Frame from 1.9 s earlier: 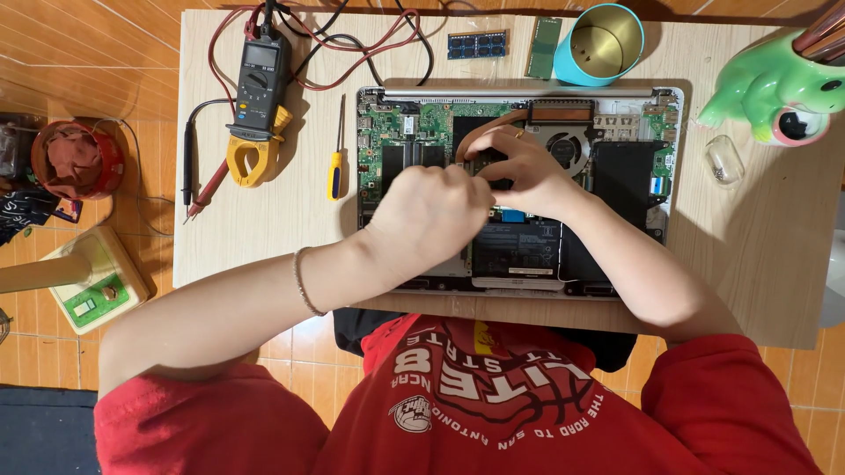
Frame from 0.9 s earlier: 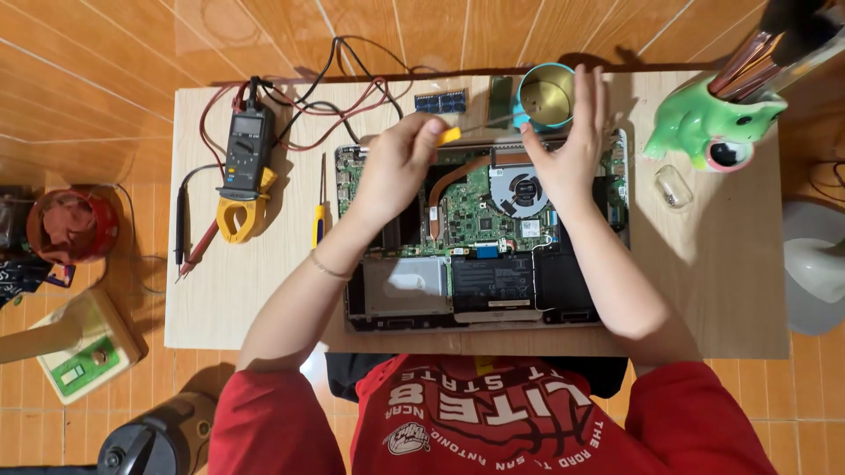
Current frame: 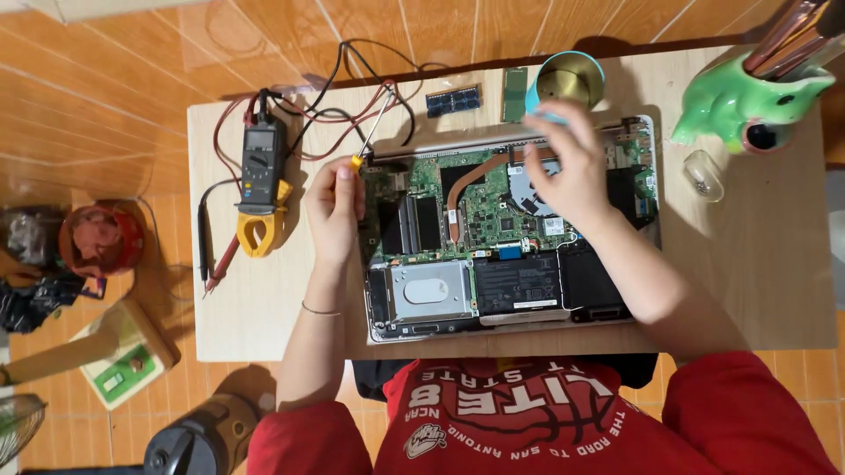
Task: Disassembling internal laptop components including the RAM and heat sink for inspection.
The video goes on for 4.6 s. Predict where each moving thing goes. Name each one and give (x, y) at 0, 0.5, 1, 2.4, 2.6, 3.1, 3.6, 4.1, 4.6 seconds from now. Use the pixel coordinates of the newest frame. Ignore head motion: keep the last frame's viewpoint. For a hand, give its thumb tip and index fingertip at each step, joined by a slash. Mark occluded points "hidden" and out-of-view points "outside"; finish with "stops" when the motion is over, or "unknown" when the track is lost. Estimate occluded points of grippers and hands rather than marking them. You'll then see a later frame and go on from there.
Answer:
yellow and red screwdriver: (360, 154) (365, 165) (366, 167) (387, 211) (388, 216) (407, 211) (396, 186) stops
copper heat sink with heat pipe: (490, 164) (490, 164) (453, 184) (400, 223) (386, 242) (520, 275) (785, 260) (766, 247) (768, 235)
left hand: (349, 167)/(362, 162) (351, 175)/(358, 169) (353, 176)/(360, 171) (405, 213)/(401, 200) (409, 221)/(410, 215) (426, 217)/(426, 222) (419, 188)/(423, 198) stops
right hand: (533, 140)/(540, 109) (475, 190)/(460, 177) (480, 187)/(457, 176) (456, 196)/(445, 183) (452, 200)/(440, 190) (538, 254)/(538, 240) (783, 284)/(775, 284) (733, 254)/(745, 245) (712, 189)/(786, 144)

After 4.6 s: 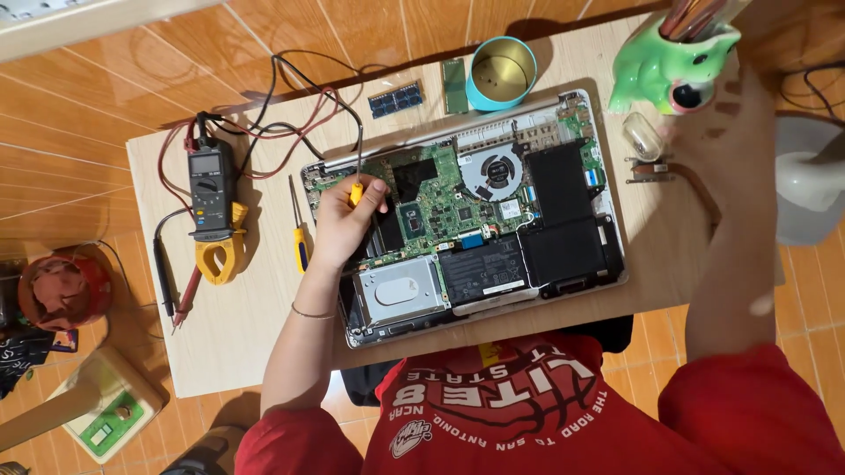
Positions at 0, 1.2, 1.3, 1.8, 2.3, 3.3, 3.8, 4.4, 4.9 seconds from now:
yellow and red screwdriver: (358, 185) (353, 182) (353, 182) (358, 185) (359, 186) (294, 252) (343, 263) (391, 235) (368, 266)
copper heat sink with heat pipe: (697, 185) (697, 185) (697, 185) (697, 185) (703, 170) (678, 162) stops
left hand: (381, 185)/(386, 195) (378, 183)/(382, 193) (377, 184)/(383, 194) (381, 188)/(385, 197) (382, 190)/(386, 197) (304, 265)/(296, 241) (349, 279)/(338, 259) (387, 250)/(386, 231) (363, 295)/(364, 271)
right hand: (664, 136)/(725, 79) (643, 117)/(667, 106) (631, 142)/(650, 136) (648, 149)/(676, 126) (689, 181)/(685, 165) (412, 241)/(392, 204) (462, 317)/(430, 272) (523, 164)/(516, 136) (501, 182)/(495, 149)

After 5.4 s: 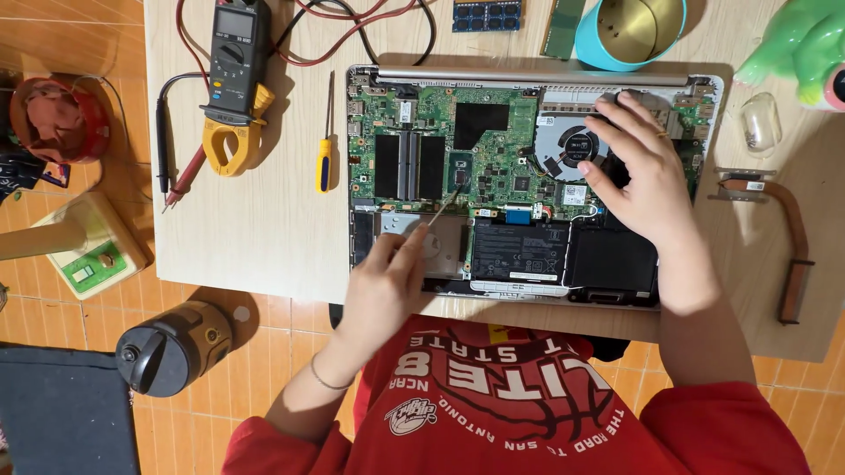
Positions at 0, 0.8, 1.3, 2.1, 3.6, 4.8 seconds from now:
yellow and red screwdriver: (426, 227) (450, 233) (282, 168) (271, 174) stops
yellow and blue screwdriver: (326, 140) (326, 140) (326, 140) (436, 214) (457, 222) (459, 223)
left hand: (418, 260)/(421, 230) (443, 273)/(444, 220) (288, 199)/(267, 168) (421, 252)/(426, 216) (453, 272)/(453, 218) (457, 274)/(454, 219)
right hand: (581, 165)/(589, 122) (580, 164)/(588, 122) (582, 163)/(588, 122) (492, 239)/(476, 194) (475, 234)/(465, 193) (476, 238)/(464, 199)

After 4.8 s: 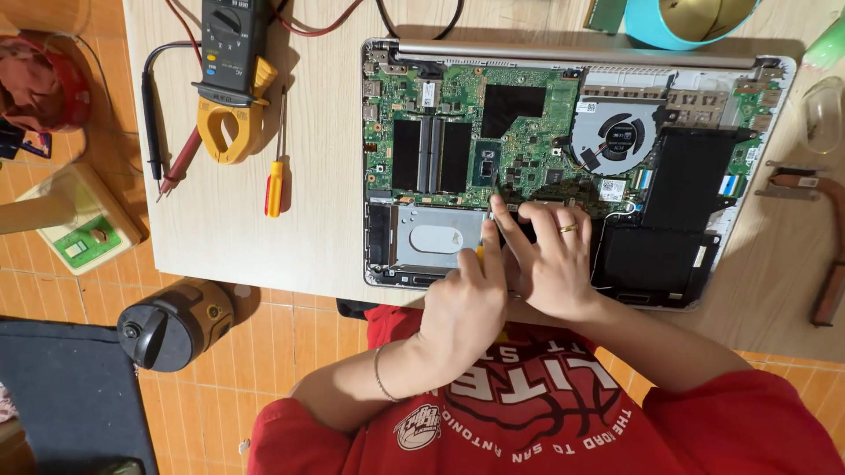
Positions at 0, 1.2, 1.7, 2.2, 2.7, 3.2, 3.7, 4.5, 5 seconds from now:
yellow and blue screwdriver: (487, 230) (485, 233) (487, 233) (487, 235) (488, 236) (493, 239) (492, 238) (489, 213) (473, 220)
left hand: (481, 282)/(481, 226) (482, 284)/(484, 222) (486, 279)/(485, 220) (487, 279)/(483, 221) (490, 277)/(483, 220) (494, 279)/(488, 222) (493, 280)/(489, 223) (488, 252)/(481, 204) (467, 260)/(471, 216)

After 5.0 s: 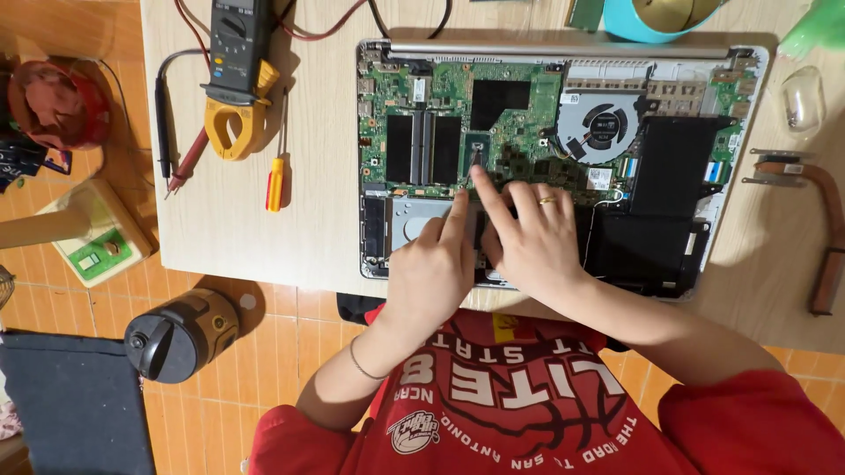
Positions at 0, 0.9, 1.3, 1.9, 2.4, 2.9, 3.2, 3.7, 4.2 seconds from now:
yellow and blue screwdriver: (462, 195) (429, 154) (423, 154) (428, 158) (426, 159) (431, 160) (435, 161) (460, 196) (467, 203)
left hand: (457, 235)/(459, 190) (411, 183)/(434, 146) (407, 178)/(441, 149) (402, 177)/(446, 151) (402, 180)/(443, 153) (408, 184)/(447, 155) (411, 181)/(451, 154) (453, 224)/(466, 180) (470, 242)/(465, 183)
right hand: (497, 224)/(481, 170) (485, 212)/(464, 162) (479, 209)/(467, 156) (480, 211)/(478, 155) (478, 213)/(477, 155) (476, 216)/(478, 156) (476, 215)/(482, 155) (474, 217)/(481, 162) (478, 215)/(480, 165)

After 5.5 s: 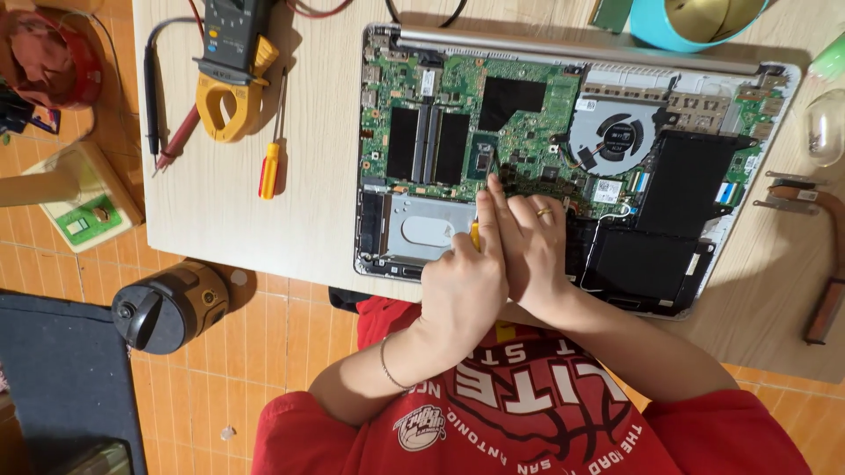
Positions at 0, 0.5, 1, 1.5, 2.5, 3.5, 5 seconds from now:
yellow and blue screwdriver: (479, 214) (479, 216) (441, 203) (434, 161) (440, 160) (440, 167) (433, 176)
left hand: (482, 254)/(478, 193) (481, 249)/(477, 192) (431, 225)/(443, 189) (426, 172)/(443, 158) (430, 172)/(454, 159) (426, 192)/(456, 161) (427, 190)/(448, 169)
right hand: (481, 229)/(494, 179) (482, 230)/(494, 179) (471, 233)/(476, 183) (462, 221)/(472, 164) (459, 221)/(480, 160) (459, 217)/(477, 162) (458, 219)/(471, 168)

